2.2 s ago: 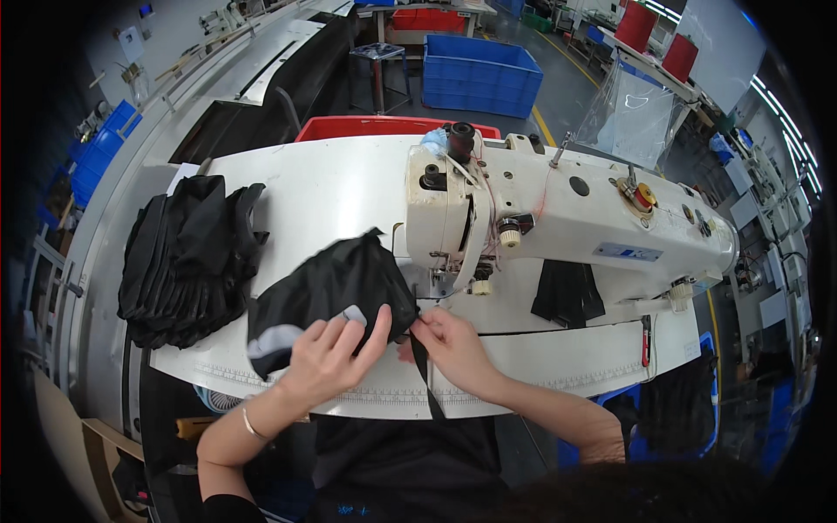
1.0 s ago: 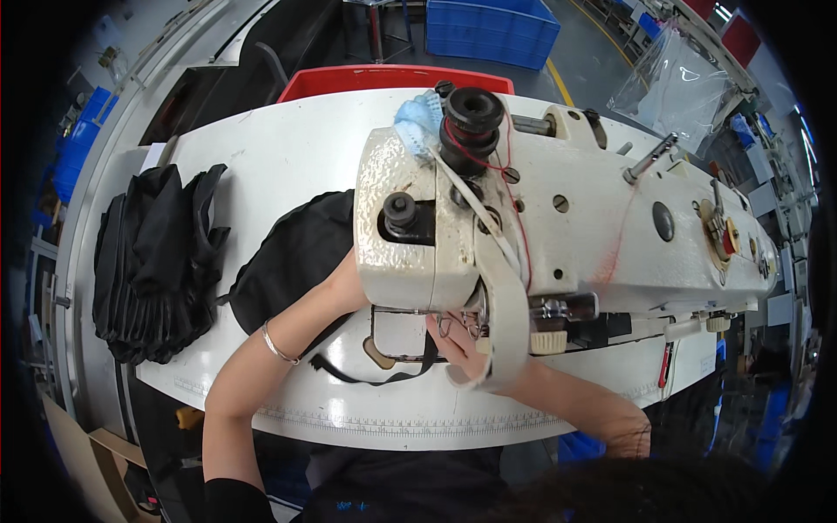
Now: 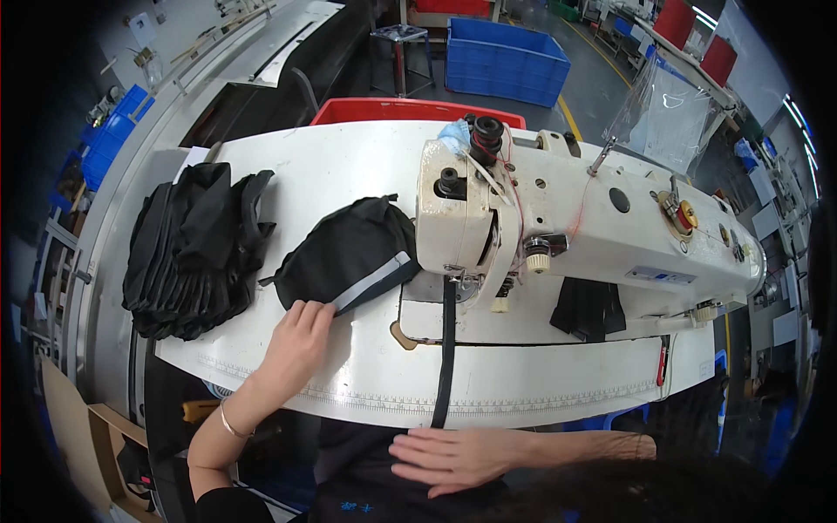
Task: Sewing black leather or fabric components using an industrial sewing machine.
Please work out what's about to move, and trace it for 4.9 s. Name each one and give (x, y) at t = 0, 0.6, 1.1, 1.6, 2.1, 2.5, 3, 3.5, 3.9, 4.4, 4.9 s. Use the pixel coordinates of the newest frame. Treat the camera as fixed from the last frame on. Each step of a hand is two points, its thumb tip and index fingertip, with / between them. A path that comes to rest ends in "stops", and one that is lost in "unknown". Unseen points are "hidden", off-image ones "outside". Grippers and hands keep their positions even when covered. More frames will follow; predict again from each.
black fabric piece with grey stripe: (348, 255) (342, 274) (362, 268) (347, 282) (365, 272) (353, 262) (330, 260) (325, 269) (319, 285) (309, 290) (316, 290)
black zipper strip: (447, 353) (455, 353) (455, 353) (455, 353) (455, 353) (449, 329) (452, 337) (451, 344) (449, 327) stops
left hand: (312, 334)/(325, 306) (340, 257)/(340, 244) (336, 267)/(335, 259) (352, 221)/(347, 203) (413, 325)/(422, 301) (428, 314)/(422, 279) (413, 311)/(425, 292) (399, 332)/(420, 311) (398, 352)/(424, 319) (396, 352)/(424, 323) (408, 342)/(433, 317)
right hand: (433, 476)/(406, 453) (377, 302)/(391, 263) (371, 320)/(382, 290) (389, 326)/(389, 313) (396, 369)/(395, 339) (446, 436)/(424, 390) (453, 358)/(443, 343) (451, 371)/(455, 362) (449, 370)/(452, 363) (459, 373)/(453, 366) (458, 370)/(455, 362)

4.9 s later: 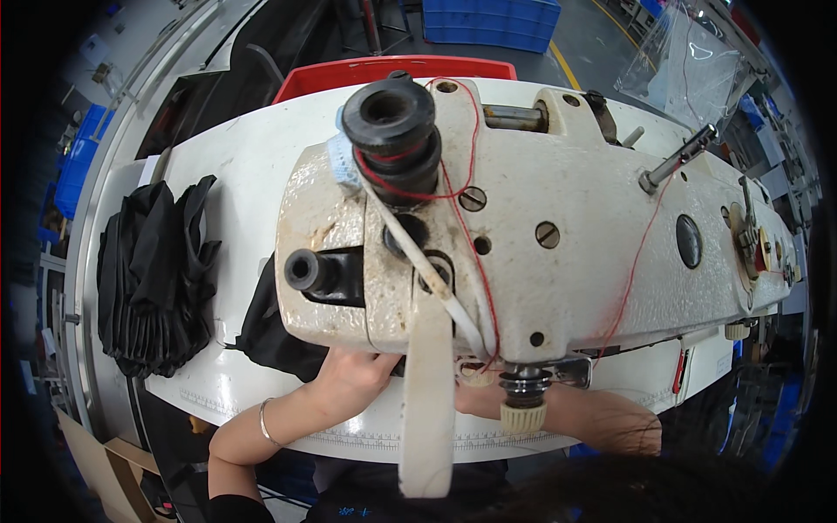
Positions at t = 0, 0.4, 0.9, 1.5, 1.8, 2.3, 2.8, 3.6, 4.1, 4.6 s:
black fabric piece with grey stripe: (265, 320) (279, 319) (281, 275) (292, 280) (289, 281) (292, 281) (301, 277) (297, 292) (280, 318) (284, 336)
black zipper strip: (418, 408) (419, 415) (414, 397) (409, 400) (411, 397) (406, 394) (413, 384) (387, 375) (411, 412) (419, 411)
left hand: (384, 364)/(409, 336) (393, 372)/(411, 345) (393, 349)/(410, 330) (392, 349)/(409, 330) (396, 346)/(412, 327) (391, 346)/(408, 326) (399, 349)/(399, 330) (381, 344)/(403, 323) (383, 375)/(405, 355) (400, 379)/(418, 358)
right hand: (448, 385)/(444, 377) (449, 386)/(447, 379) (445, 374)/(433, 352) (468, 349)/(437, 337) (444, 379)/(425, 346) (442, 363)/(434, 345) (475, 353)/(456, 332) (431, 356)/(422, 342) (460, 401)/(454, 392) (449, 394)/(442, 387)

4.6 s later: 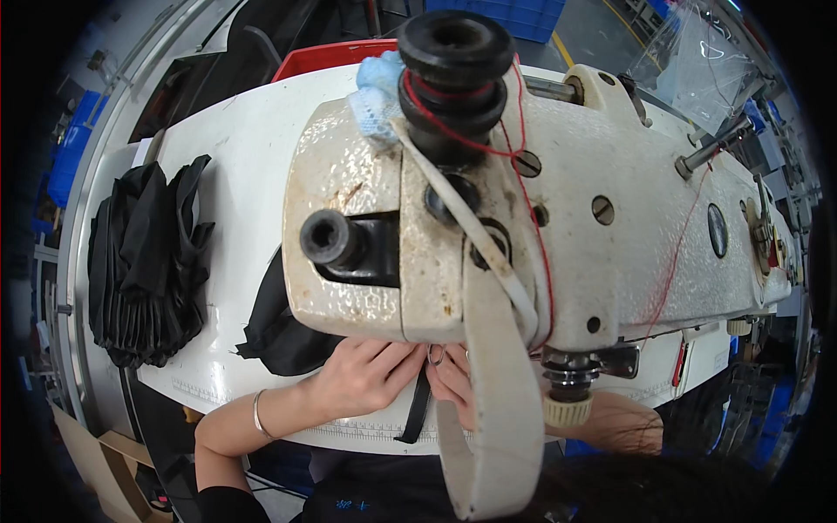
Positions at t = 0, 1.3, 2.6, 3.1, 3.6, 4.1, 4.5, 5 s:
black fabric piece with grey stripe: (276, 327) (332, 324) (361, 355) (362, 359) (365, 362) (317, 346) hidden hidden
black zipper strip: (418, 403) (426, 349) (428, 360) (429, 364) (432, 365) hidden hidden hidden
left hand: (396, 369)/(415, 347) (295, 367)/(322, 327) (387, 452)/(408, 437) (406, 444)/(414, 431) (399, 448)/(416, 428) (397, 372)/(417, 356) (369, 325)/(385, 307) (376, 367)/(401, 350)
right hand: (446, 384)/(439, 376) (447, 428)/(437, 417) (449, 451)/(440, 437) (451, 459)/(444, 438) (452, 469)/(446, 439) (451, 398)/(447, 389) (445, 367)/(437, 359) (463, 371)/(451, 348)

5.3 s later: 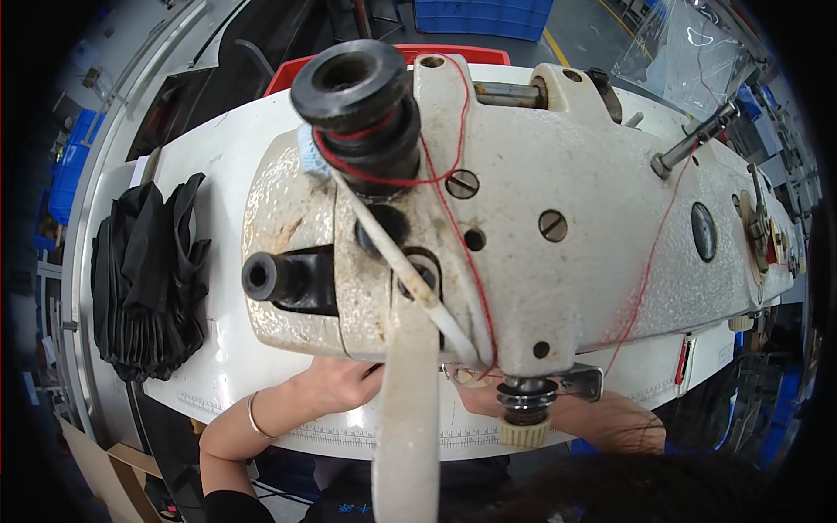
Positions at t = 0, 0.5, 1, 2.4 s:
left hand: (375, 376)/(395, 358) (376, 376)/(396, 358) (378, 378)/(404, 354) (376, 301)/(394, 288)
right hand: (466, 372)/(452, 351) (475, 369)/(450, 344) (458, 353)/(462, 333) (465, 342)/(464, 338)

